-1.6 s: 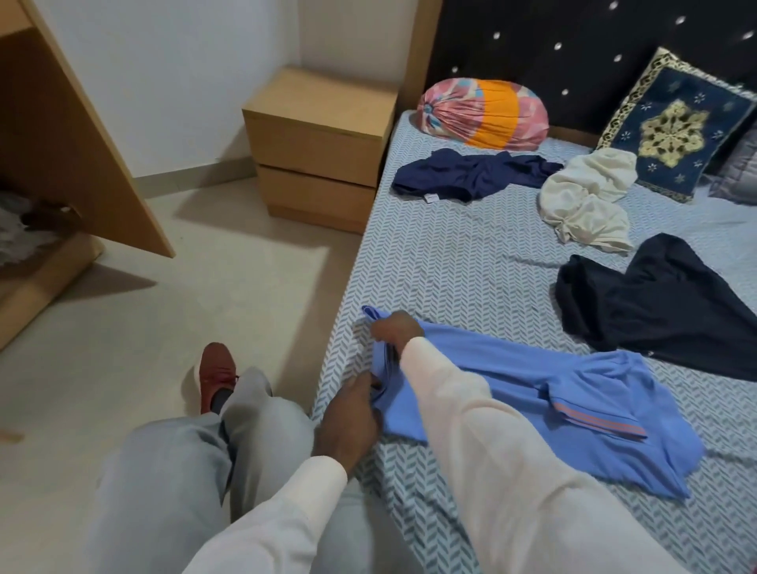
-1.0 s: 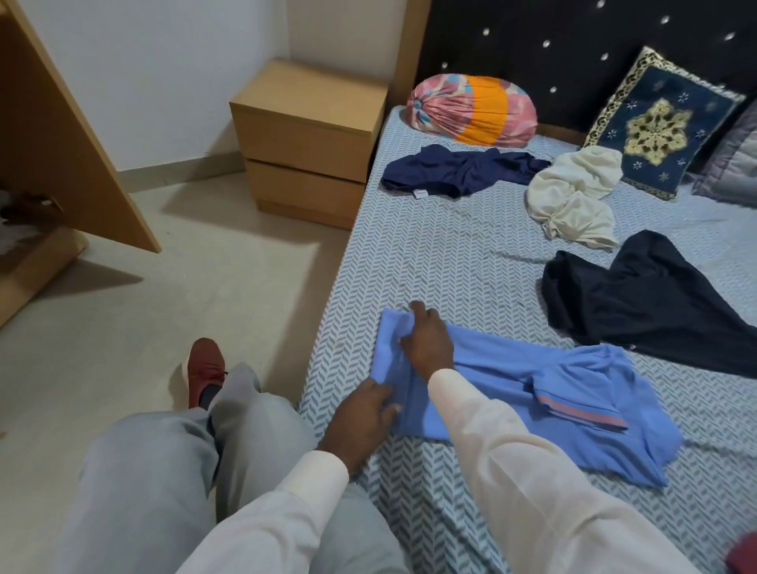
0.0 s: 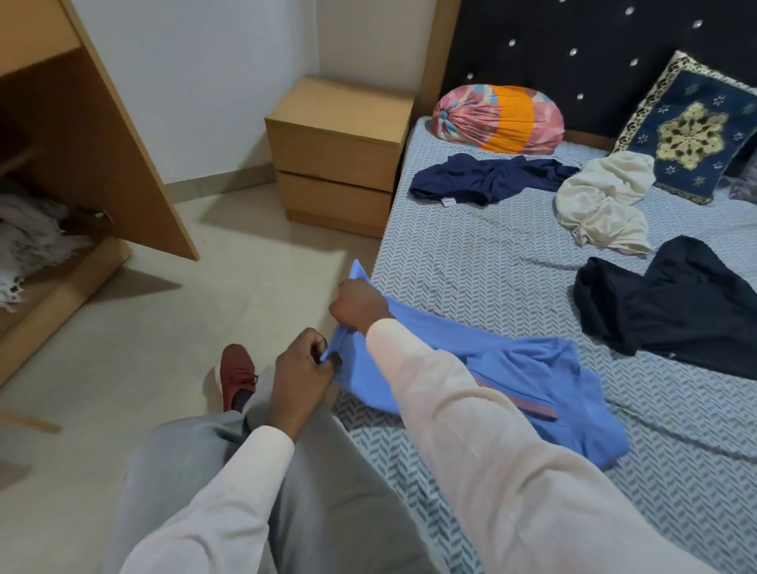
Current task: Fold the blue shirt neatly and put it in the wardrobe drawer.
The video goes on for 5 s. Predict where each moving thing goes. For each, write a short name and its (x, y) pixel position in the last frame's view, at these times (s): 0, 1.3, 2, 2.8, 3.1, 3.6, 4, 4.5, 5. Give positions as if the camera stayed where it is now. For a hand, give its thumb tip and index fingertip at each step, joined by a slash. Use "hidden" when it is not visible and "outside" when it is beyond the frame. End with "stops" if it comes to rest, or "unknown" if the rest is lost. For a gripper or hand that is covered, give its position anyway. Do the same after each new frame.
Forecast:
blue polo shirt: (485, 373) (520, 393) (435, 383) (464, 374) (533, 423) (487, 415) (485, 417) (478, 429) (488, 431)
left hand: (330, 360)/(315, 363) (466, 411)/(446, 390) (375, 378)/(369, 348) (444, 421)/(436, 417) (448, 368)/(447, 370) (453, 326)/(442, 342) (440, 443)/(425, 446) (424, 430)/(407, 400) (517, 360)/(513, 351)
right hand: (343, 309)/(344, 302) (558, 395)/(571, 363) (487, 375)/(465, 375) (543, 360)/(534, 353) (640, 388)/(639, 396) (549, 366)/(556, 368) (519, 468)/(532, 478) (538, 412)/(549, 406) (547, 403)/(555, 389)

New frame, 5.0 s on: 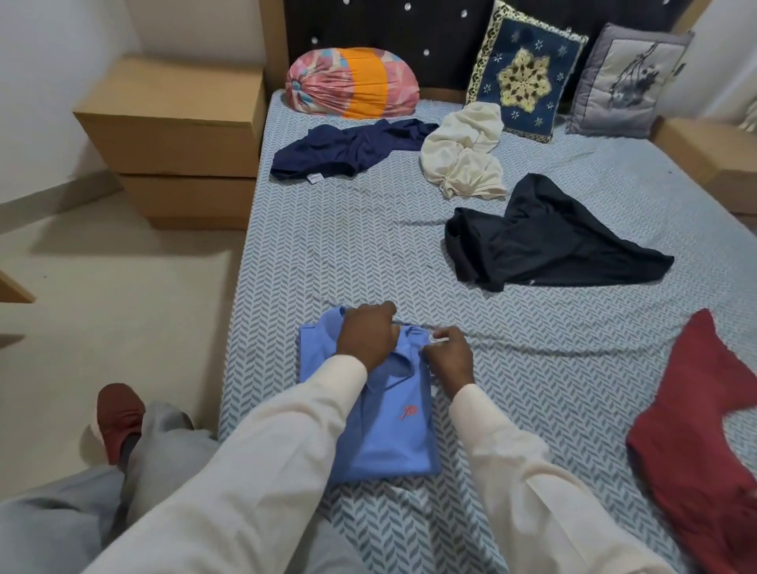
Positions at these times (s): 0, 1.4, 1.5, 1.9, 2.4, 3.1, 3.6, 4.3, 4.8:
blue polo shirt: (378, 400) (373, 406) (374, 406) (373, 404) (378, 400) (367, 398) stops
left hand: (390, 324)/(388, 316) (409, 324)/(412, 332) (405, 328)/(404, 332) (411, 321)/(405, 321) (415, 330)/(407, 329) (302, 334)/(296, 339) (331, 313)/(311, 308) (357, 322)/(321, 316) (321, 320)/(325, 325)
right hand: (428, 356)/(434, 341) (416, 353)/(411, 350) (418, 350)/(413, 347) (410, 344)/(406, 353) (418, 418)/(438, 439) (413, 328)/(416, 338) (386, 339)/(384, 314) (351, 311)/(341, 299) (335, 305)/(335, 314)

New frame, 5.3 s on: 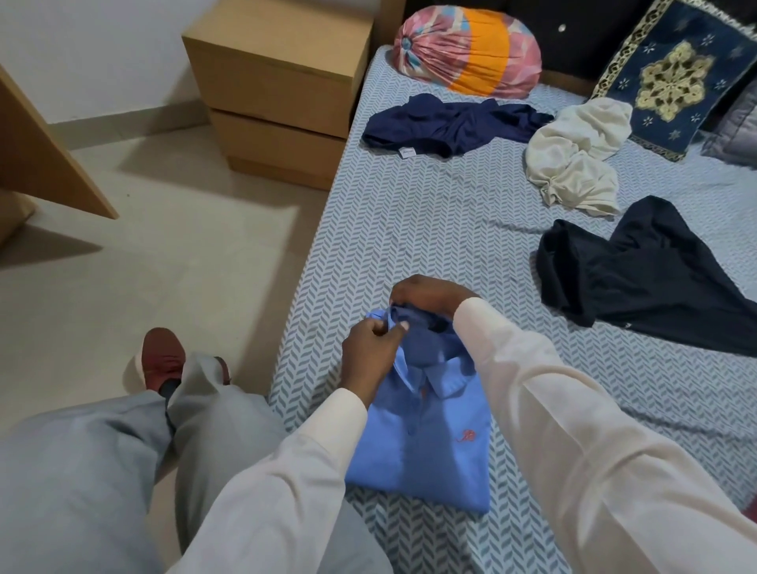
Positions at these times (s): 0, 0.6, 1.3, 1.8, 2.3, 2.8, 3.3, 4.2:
left hand: (401, 321)/(377, 343) (395, 318)/(380, 318) (395, 308)/(402, 304) (387, 302)/(389, 310) (393, 301)/(395, 304) (379, 304)/(375, 307) (382, 325)/(367, 306) (370, 334)/(363, 335)
right hand: (394, 303)/(402, 316) (431, 305)/(436, 306) (473, 327)/(472, 325) (476, 335)/(476, 332) (479, 356)/(483, 327) (454, 363)/(477, 344) (463, 358)/(479, 348) (415, 344)/(410, 342)

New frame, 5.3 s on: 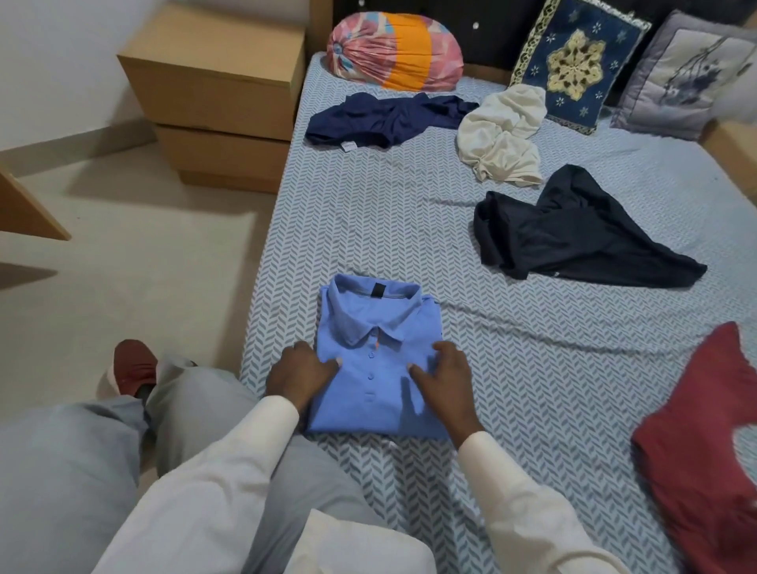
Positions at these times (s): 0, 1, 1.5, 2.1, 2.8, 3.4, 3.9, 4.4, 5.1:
blue polo shirt: (377, 359) (385, 358) (338, 328) outside hidden hidden hidden outside hidden
left hand: (335, 358)/(308, 360) (348, 339)/(347, 301) (322, 328)/(322, 280) outside unknown
right hand: (411, 370)/(431, 352) (414, 361)/(418, 327) (377, 334)/(385, 291) (167, 214)/(154, 133) outside unknown

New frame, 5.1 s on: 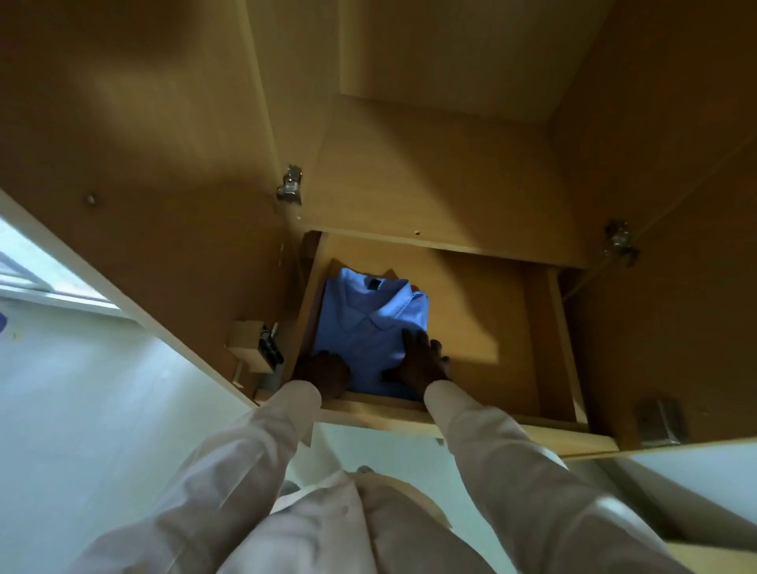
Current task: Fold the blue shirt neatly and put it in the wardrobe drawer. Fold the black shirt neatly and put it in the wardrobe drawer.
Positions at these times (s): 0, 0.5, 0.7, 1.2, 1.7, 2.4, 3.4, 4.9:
blue polo shirt: (370, 333) (347, 341) (347, 341) hidden hidden hidden hidden hidden
left hand: (341, 376)/(340, 376) (421, 428)/(430, 429) (398, 521)/(410, 524) outside outside outside outside outside
right hand: (382, 371)/(405, 329) (429, 445)/(472, 430) outside outside outside outside outside outside

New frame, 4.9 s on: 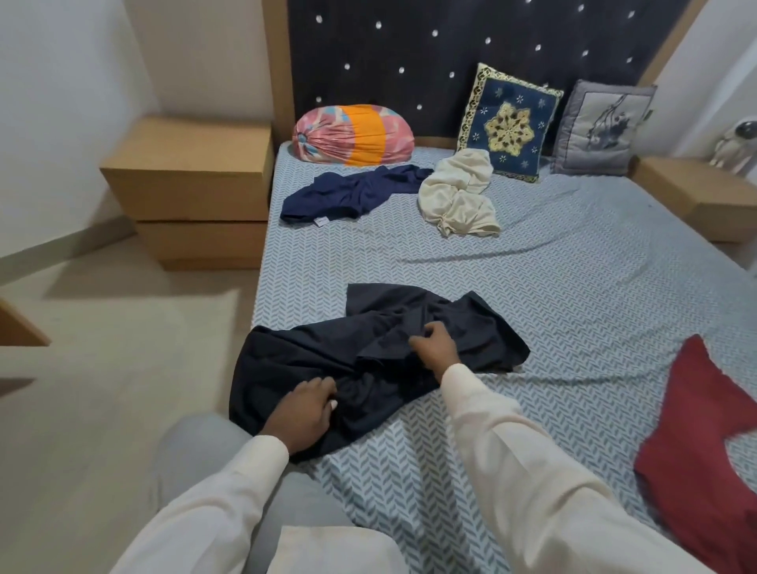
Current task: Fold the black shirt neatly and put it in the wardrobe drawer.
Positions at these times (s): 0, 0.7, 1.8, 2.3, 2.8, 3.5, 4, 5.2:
black shirt: (373, 357) (396, 354) (403, 347) (404, 353) (404, 353) (401, 351) (397, 344) (399, 354)
left hand: (334, 399)/(331, 398) (323, 414)/(334, 387) (275, 418)/(297, 386) (304, 421)/(304, 409) (324, 445)/(317, 438) (324, 425)/(315, 404) (275, 373)/(293, 365) (290, 383)/(286, 398)
right hand: (410, 340)/(419, 328) (460, 398)/(457, 388) (484, 370)/(477, 371) (489, 376)/(484, 377) (490, 377)/(486, 381) (492, 381)/(488, 384) (486, 370)/(482, 378) (466, 400)/(478, 401)

